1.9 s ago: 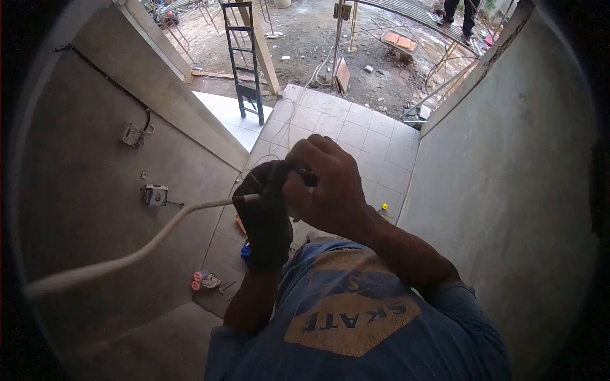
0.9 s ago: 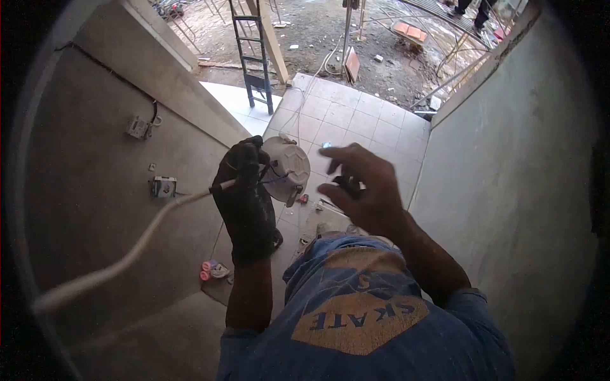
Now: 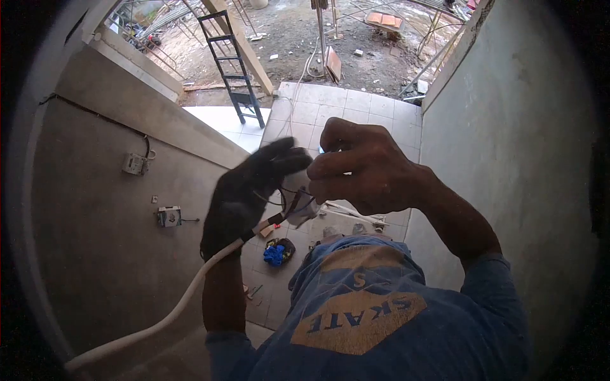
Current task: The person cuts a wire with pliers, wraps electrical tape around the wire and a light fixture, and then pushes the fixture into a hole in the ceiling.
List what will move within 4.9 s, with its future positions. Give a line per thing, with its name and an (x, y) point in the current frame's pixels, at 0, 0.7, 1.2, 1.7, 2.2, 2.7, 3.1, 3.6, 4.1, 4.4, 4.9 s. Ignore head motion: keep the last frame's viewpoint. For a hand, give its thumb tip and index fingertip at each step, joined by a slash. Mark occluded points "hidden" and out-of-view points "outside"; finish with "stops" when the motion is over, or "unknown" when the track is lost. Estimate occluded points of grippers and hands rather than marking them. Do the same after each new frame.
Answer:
round white light fixture: (299, 198) (322, 214) (326, 213) (309, 198) (302, 203) (309, 213) (284, 220) (292, 224) (297, 211) (297, 207) (297, 223)
black electrical tape roll: hidden hidden hidden (327, 176) (311, 178) (309, 182) (321, 165) (303, 190) (299, 187) (304, 186) (307, 196)
white electrical cable: (191, 291) (266, 317) (254, 314) (270, 312) (270, 314) (266, 313) (230, 324) (229, 325) (261, 319) (264, 318) (237, 328)
left hand: (244, 200)/(284, 140) (308, 198)/(304, 189) (307, 194)/(307, 178) (293, 177)/(283, 164) (295, 179)/(272, 154) (293, 186)/(297, 177) (258, 186)/(265, 179) (286, 203)/(282, 171) (290, 197)/(273, 169) (296, 197)/(285, 181) (285, 203)/(286, 190)
right hand: (323, 189)/(324, 190) (316, 178)/(319, 175) (314, 178)/(323, 170) (337, 202)/(332, 144) (324, 192)/(316, 178) (314, 196)/(313, 182) (331, 180)/(336, 172) (318, 203)/(315, 192) (306, 198)/(308, 190) (305, 201)/(308, 189) (307, 212)/(313, 199)

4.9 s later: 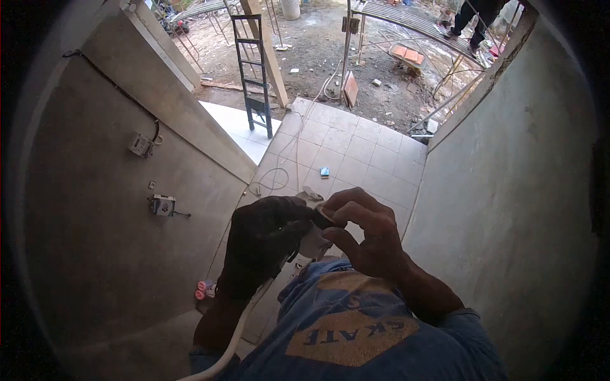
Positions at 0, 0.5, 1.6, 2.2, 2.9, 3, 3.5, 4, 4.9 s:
round white light fixture: (314, 242) (326, 238) (327, 219) (314, 245) (333, 260) (339, 254) (335, 243) (332, 253) (335, 248)
black electrical tape roll: (327, 218) (314, 192) (322, 248) (347, 240) (347, 210) (335, 196) (368, 225) (373, 241) (360, 223)
white electrical cable: (237, 333) (270, 338) (263, 334) (251, 321) (252, 326) (254, 325) (260, 329) (261, 332) (282, 334)
left hand: (306, 222)/(308, 209) (322, 231)/(312, 222) (317, 218)/(312, 203) (314, 218)/(305, 204) (337, 238)/(335, 225) (336, 233)/(332, 224) (324, 219)/(322, 211) (328, 226)/(326, 216) (334, 214)/(333, 211)
right hand: (323, 233)/(332, 222) (325, 214)/(313, 194) (326, 280)/(320, 263) (369, 239)/(361, 242) (349, 199)/(346, 207) (350, 195)/(334, 204) (377, 220)/(371, 232) (380, 238)/(375, 241) (388, 219)/(365, 231)

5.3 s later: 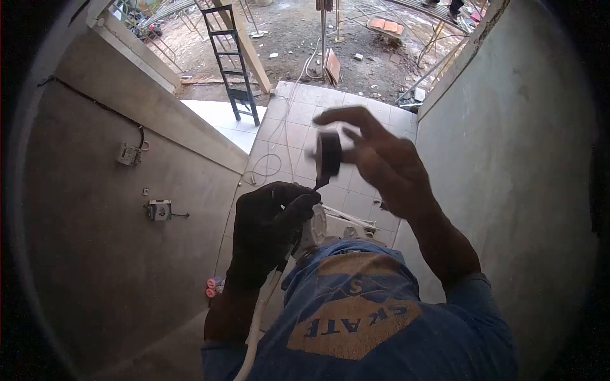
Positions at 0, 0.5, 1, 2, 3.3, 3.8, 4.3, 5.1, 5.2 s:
round white light fixture: (313, 229) (316, 224) (308, 225) (307, 237) (320, 226) (318, 230) (304, 190) (298, 199) (300, 197)
black electrical tape roll: (328, 154) (309, 155) (326, 205) (318, 212) (286, 191) (328, 196) (329, 168) (316, 187) (317, 183)
white electrical cable: (255, 324) (260, 327) (254, 326) (270, 332) (252, 339) (248, 333) (219, 314) (192, 302) (208, 312)
left hand: (311, 199)/(308, 195) (306, 196)/(306, 190) (293, 195)/(294, 188) (306, 214)/(304, 197) (305, 207)/(293, 200) (321, 214)/(307, 195) (285, 222)/(267, 190) (285, 223)/(275, 216) (289, 225)/(279, 212)
right hand: (360, 154)/(327, 173) (318, 191)/(314, 171) (322, 230)/(332, 210) (318, 245)/(323, 216) (301, 200)/(292, 198) (340, 195)/(328, 201) (317, 189)/(327, 180) (302, 209)/(311, 195) (302, 206)/(313, 191)

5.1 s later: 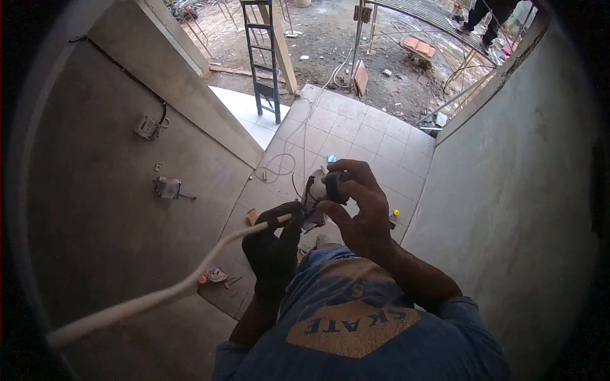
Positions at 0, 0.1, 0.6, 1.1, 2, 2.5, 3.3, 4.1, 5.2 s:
round white light fixture: (317, 195) (319, 194) (319, 195) (318, 182) (304, 190) (314, 224) (321, 233) (320, 219) (300, 225)
black electrical tape roll: (336, 187) (338, 183) (329, 193) (334, 192) (324, 174) (332, 189) (333, 194) (324, 174) (320, 183)
white electrical cable: (194, 277) (209, 289) (223, 295) (197, 272) (196, 286) (209, 311) (165, 233) (172, 269) (171, 192)
left hand: (300, 216)/(292, 208) (304, 219)/(296, 205) (302, 218)/(298, 207) (299, 207)/(296, 201) (308, 226)/(279, 180) (325, 248)/(318, 194) (295, 216)/(301, 213) (311, 217)/(298, 194) (292, 194)/(294, 187)
right hand: (319, 205)/(331, 194) (320, 203)/(333, 190) (314, 208)/(327, 199) (317, 208)/(330, 196) (321, 192)/(318, 185) (324, 210)/(321, 203) (322, 214)/(328, 206) (317, 190)/(313, 190) (327, 205)/(323, 192)

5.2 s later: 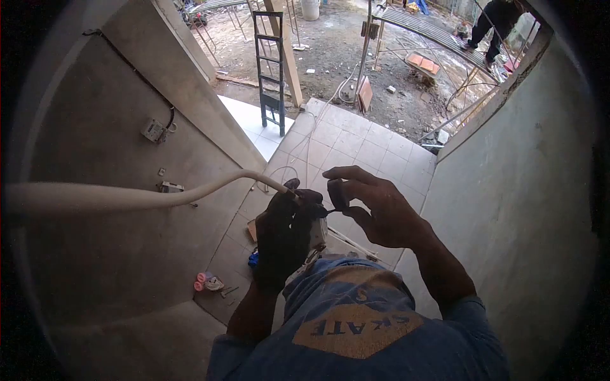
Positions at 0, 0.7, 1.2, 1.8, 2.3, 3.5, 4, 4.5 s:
round white light fixture: (317, 233) (335, 237) (338, 235) (324, 223) (313, 212) (299, 233) (305, 228) (314, 226)
black electrical tape roll: (337, 194) (331, 189) (355, 199) (381, 188) (407, 177) (340, 163) (311, 196) (313, 194)
white electrical cable: (191, 195) (207, 256) (193, 256) (167, 225) (169, 228) (171, 170) (172, 187) (174, 219)
left hand: (311, 204)/(313, 198) (335, 217)/(327, 204) (334, 197)/(335, 182) (305, 153)/(307, 148) (308, 172)/(298, 137) (282, 195)/(295, 189) (286, 202)/(291, 184) (298, 201)/(291, 187)
right hand: (343, 215)/(341, 203) (334, 210)/(340, 200) (339, 215)/(348, 194) (314, 169)/(323, 170) (373, 176)/(368, 141) (347, 180)/(326, 142) (325, 207)/(323, 199) (322, 206)/(321, 198)

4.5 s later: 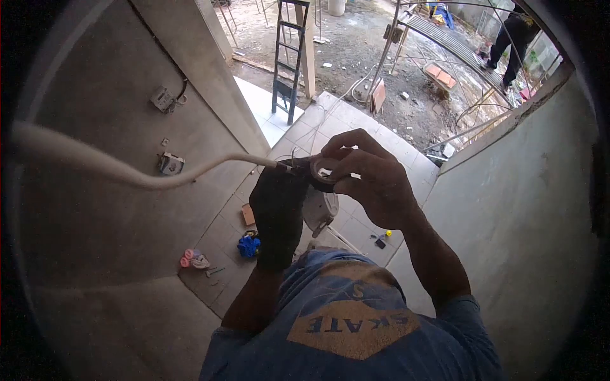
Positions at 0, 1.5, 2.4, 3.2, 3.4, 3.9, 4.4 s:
round white light fixture: (320, 208) (307, 204) (322, 185) (310, 204) (306, 195) (309, 192) (345, 171)
black electrical tape roll: (326, 173) (316, 169) (318, 159) (307, 156) (296, 152) (296, 161) (319, 165)
white electrical cable: (176, 181) (155, 151) (170, 189) (165, 183) (155, 224) (162, 149) (191, 108)
left hand: (307, 180)/(303, 165) (289, 167)/(287, 166) (298, 185)/(301, 160) (297, 175)/(289, 163) (300, 178)/(283, 166) (297, 158)/(294, 148) (331, 134)/(330, 134)
right hand: (333, 186)/(334, 178) (317, 186)/(324, 179) (323, 172)/(324, 164) (316, 164)/(315, 156) (307, 161)/(303, 156) (314, 156)/(308, 143) (316, 182)/(319, 175)

